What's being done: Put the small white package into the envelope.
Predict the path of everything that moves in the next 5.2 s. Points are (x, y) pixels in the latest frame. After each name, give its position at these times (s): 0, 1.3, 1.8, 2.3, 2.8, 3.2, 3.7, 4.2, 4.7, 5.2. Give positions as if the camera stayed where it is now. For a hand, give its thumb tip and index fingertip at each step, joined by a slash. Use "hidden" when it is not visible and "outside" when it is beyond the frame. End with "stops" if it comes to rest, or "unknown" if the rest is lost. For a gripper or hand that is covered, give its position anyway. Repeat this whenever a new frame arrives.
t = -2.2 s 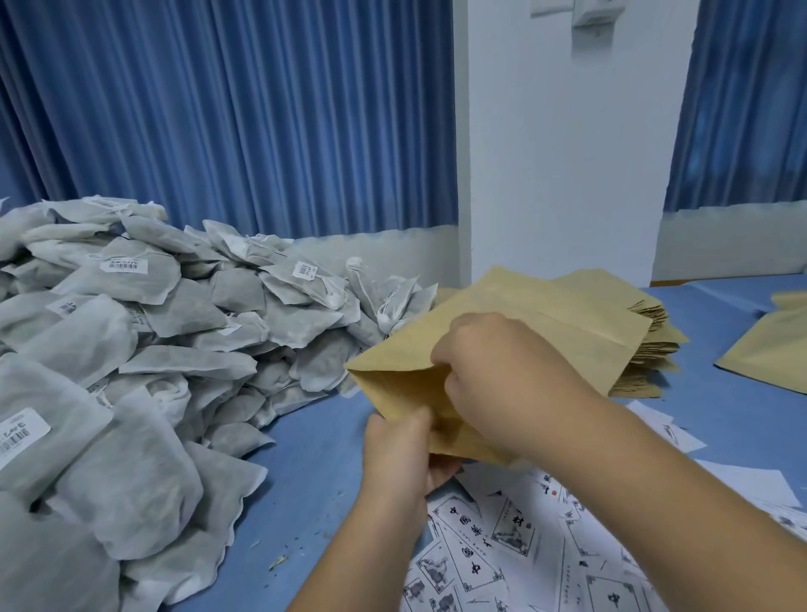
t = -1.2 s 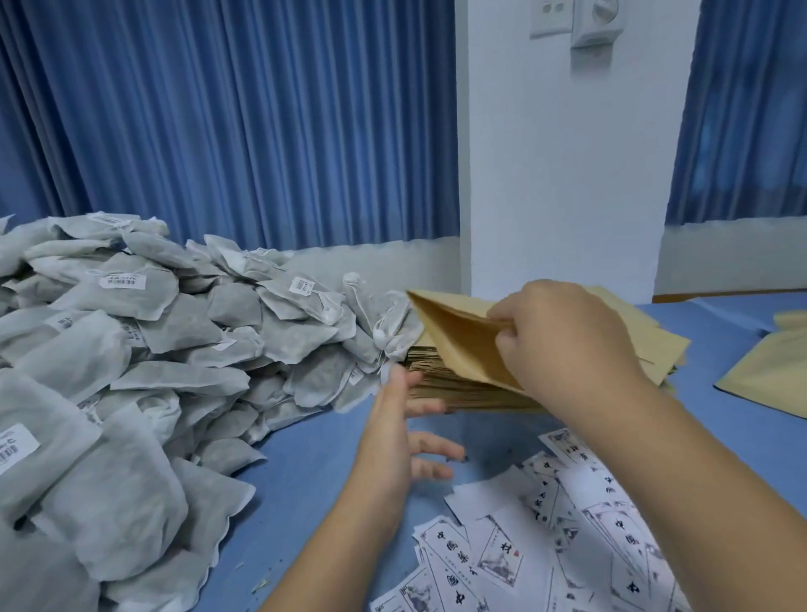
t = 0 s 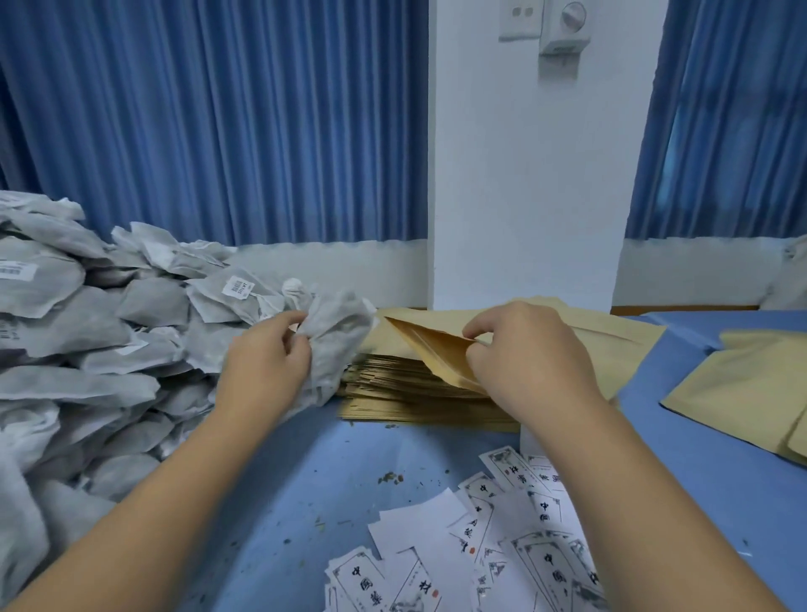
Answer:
kraft paper envelope: (530, 351) (494, 352) (497, 369) (437, 360) (444, 362) (453, 356) (450, 362) (458, 374) (450, 373) (447, 374)
small white sachet: (325, 343) (414, 404) (394, 379) (391, 382) (404, 384) (408, 382) (411, 383) (443, 395) (434, 389) (428, 390)
small white sachet with barcode tag: (235, 298) (235, 298) (235, 298) (235, 298) (235, 298) (217, 289) (274, 294) (322, 397) (315, 501) (311, 492)
left hand: (297, 332)/(302, 309) (381, 389)/(383, 402) (415, 408)/(405, 350) (378, 383)/(385, 381) (278, 334)/(283, 312) (315, 284)/(277, 271) (310, 319)/(298, 315) (322, 412)/(286, 428) (334, 512)/(309, 454) (319, 506)/(285, 482)
right hand: (490, 345)/(460, 337) (431, 350)/(415, 359) (430, 333)/(421, 349) (389, 338)/(380, 355) (419, 343)/(411, 363) (424, 347)/(418, 362) (426, 349)/(419, 357) (451, 333)/(433, 335) (447, 342)/(427, 343) (443, 349)/(422, 348)

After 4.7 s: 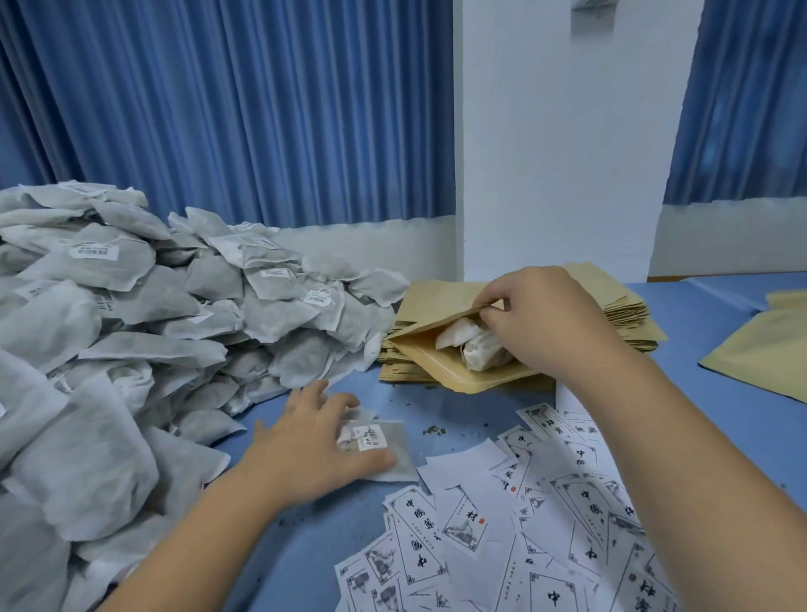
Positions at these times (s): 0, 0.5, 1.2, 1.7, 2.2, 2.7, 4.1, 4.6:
kraft paper envelope: (492, 331) (488, 332) (490, 333) (501, 330) (518, 330) (505, 335) (519, 287) (500, 303)
small white sachet with barcode tag: (371, 448) (365, 442) (362, 444) (409, 365) (491, 337) (498, 360) (524, 300) (505, 309)
left hand: (392, 453)/(363, 408) (376, 450)/(344, 431) (373, 459)/(361, 407) (420, 400)/(385, 342) (453, 396)/(466, 340) (483, 396)/(480, 340) (553, 405)/(527, 315) (490, 372)/(494, 331)
right hand: (488, 302)/(468, 304) (484, 309)/(464, 310) (484, 310)/(464, 310) (488, 310)/(466, 314) (508, 301)/(480, 294) (488, 296)/(470, 297) (562, 237)/(531, 228) (507, 250)/(476, 245)

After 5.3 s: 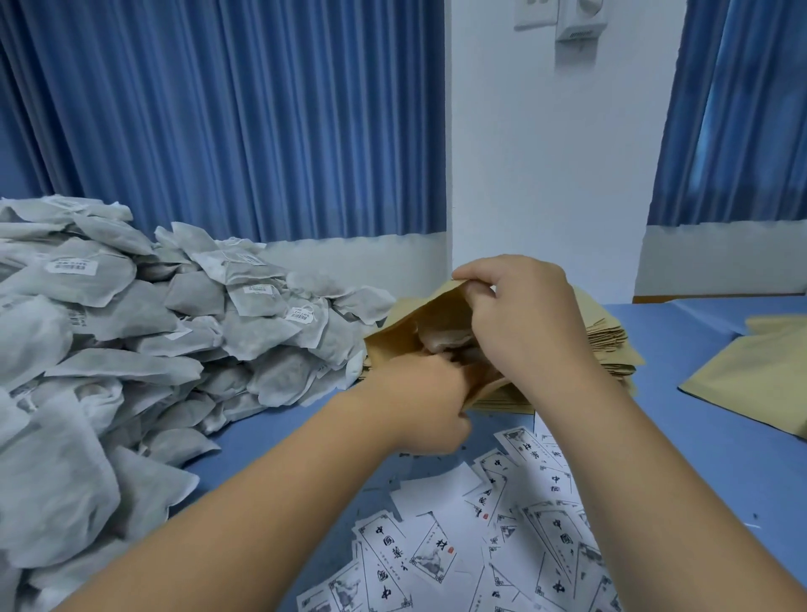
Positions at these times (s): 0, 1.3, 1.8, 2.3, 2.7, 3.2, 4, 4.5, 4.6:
kraft paper envelope: (460, 331) (461, 351) (460, 352) (460, 347) (466, 346) (472, 354) (478, 355) (475, 345) (477, 343)
small white sachet with barcode tag: (449, 342) (463, 368) (464, 371) hidden hidden hidden hidden hidden hidden
small white sachet: (257, 336) (327, 403) (371, 444) (435, 353) (447, 354) (461, 355) (474, 355) stops
white label paper: hidden hidden hidden hidden hidden hidden (421, 411) (430, 392) (431, 388)
left hand: (458, 403)/(468, 385) (325, 426)/(317, 418) (356, 458)/(365, 435) (426, 380)/(429, 376) (459, 366)/(454, 377) (441, 433)/(436, 450) (399, 422)/(405, 426) (480, 377)/(479, 374) (491, 367)/(488, 363)
right hand: (478, 280)/(450, 271) (467, 300)/(448, 294) (466, 302)/(446, 297) (463, 298)/(445, 293) (463, 293)/(445, 288) (468, 300)/(452, 297) (484, 298)/(465, 297) (480, 298)/(461, 294) (482, 296)/(462, 292)

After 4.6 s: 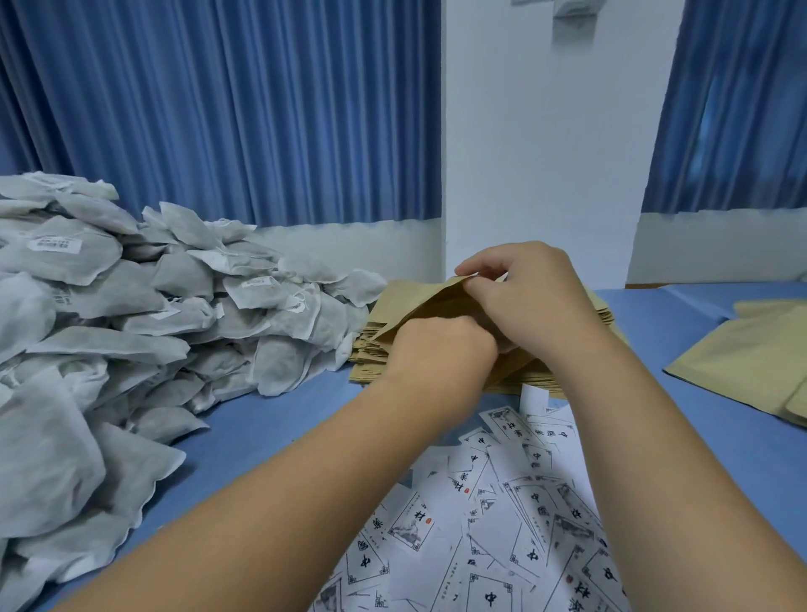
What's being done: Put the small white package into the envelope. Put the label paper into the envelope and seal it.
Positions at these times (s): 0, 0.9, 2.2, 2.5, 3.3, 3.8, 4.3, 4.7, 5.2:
kraft paper envelope: (464, 322) (451, 308) (371, 487) (321, 520) (323, 515) (325, 508) (322, 512) (320, 519) (318, 527)
white label paper: (415, 365) (431, 329) hidden hidden hidden hidden hidden hidden hidden
left hand: (478, 346)/(476, 342) (378, 320)/(367, 254) (329, 504)/(363, 445) (222, 576)/(306, 451) outside outside/(310, 605) outside/(189, 602) outside/(167, 608) outside
right hand: (470, 275)/(450, 270) (468, 221)/(436, 219) (370, 515)/(361, 456) (390, 611)/(357, 587) outside/(367, 600) outside outside/(449, 594) outside/(473, 593) (488, 601)/(464, 609)

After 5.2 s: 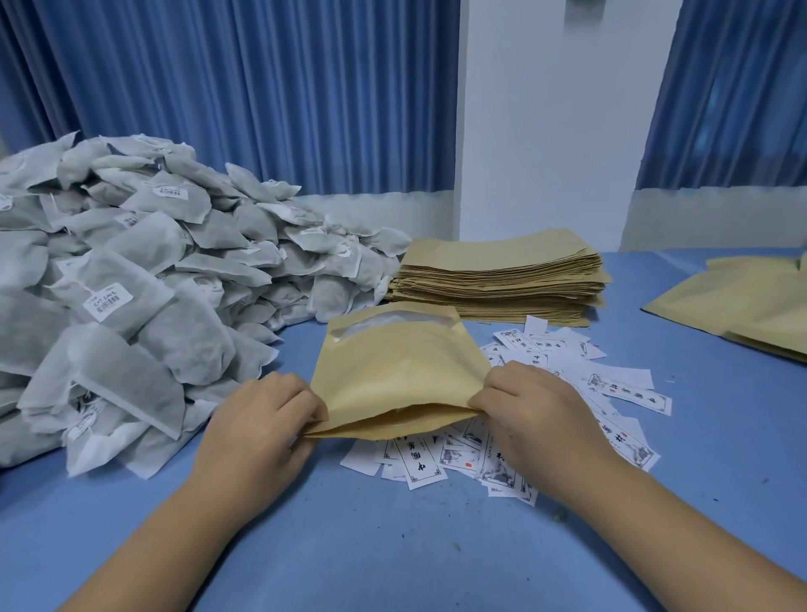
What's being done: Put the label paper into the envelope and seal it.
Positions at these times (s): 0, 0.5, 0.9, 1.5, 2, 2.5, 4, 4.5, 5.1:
kraft paper envelope: (397, 368) (399, 371) (402, 372) (413, 370) (417, 368) (418, 368) outside outside outside
left hand: (308, 416)/(311, 417) (329, 426)/(329, 427) (338, 433)/(335, 434) (377, 450)/(374, 443) (398, 442)/(399, 430) (353, 422)/(349, 391) (801, 283)/outside outside (665, 304)/(674, 305)
right hand: (503, 417)/(489, 414) (484, 425)/(464, 429) (471, 426)/(456, 428) (461, 421)/(457, 431) (461, 413)/(459, 428) (483, 415)/(464, 403) outside outside (757, 342)/(732, 325)

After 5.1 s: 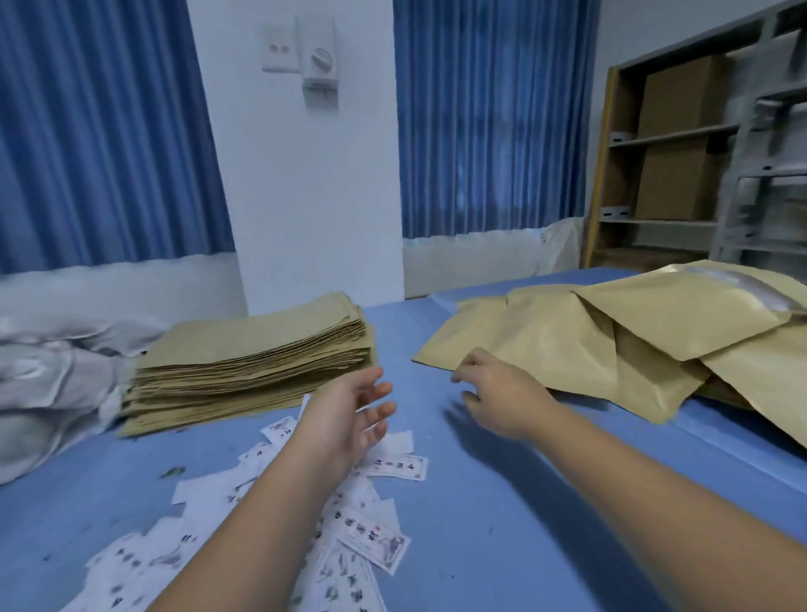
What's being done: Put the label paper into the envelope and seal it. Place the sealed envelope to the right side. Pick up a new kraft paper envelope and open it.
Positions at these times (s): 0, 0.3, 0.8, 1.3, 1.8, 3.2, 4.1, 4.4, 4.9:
kraft paper envelope: (250, 331) (250, 331) (250, 331) (227, 345) (222, 382) (186, 388) (174, 381) (147, 391) (139, 407)
left hand: (380, 376)/(388, 375) (154, 412)/(169, 406) (124, 474)/(143, 458) (113, 473)/(133, 459) (204, 475)/(202, 409) (111, 424)/(150, 409) (135, 452)/(154, 419) (120, 455)/(129, 421) (104, 487)/(104, 458)
right hand: (463, 386)/(449, 373) (330, 398)/(318, 388) (257, 376)/(267, 309) (289, 362)/(277, 372) (146, 370)/(144, 394) (111, 452)/(120, 450) (128, 413)/(139, 419) (87, 459)/(76, 429) (137, 395)/(128, 388)

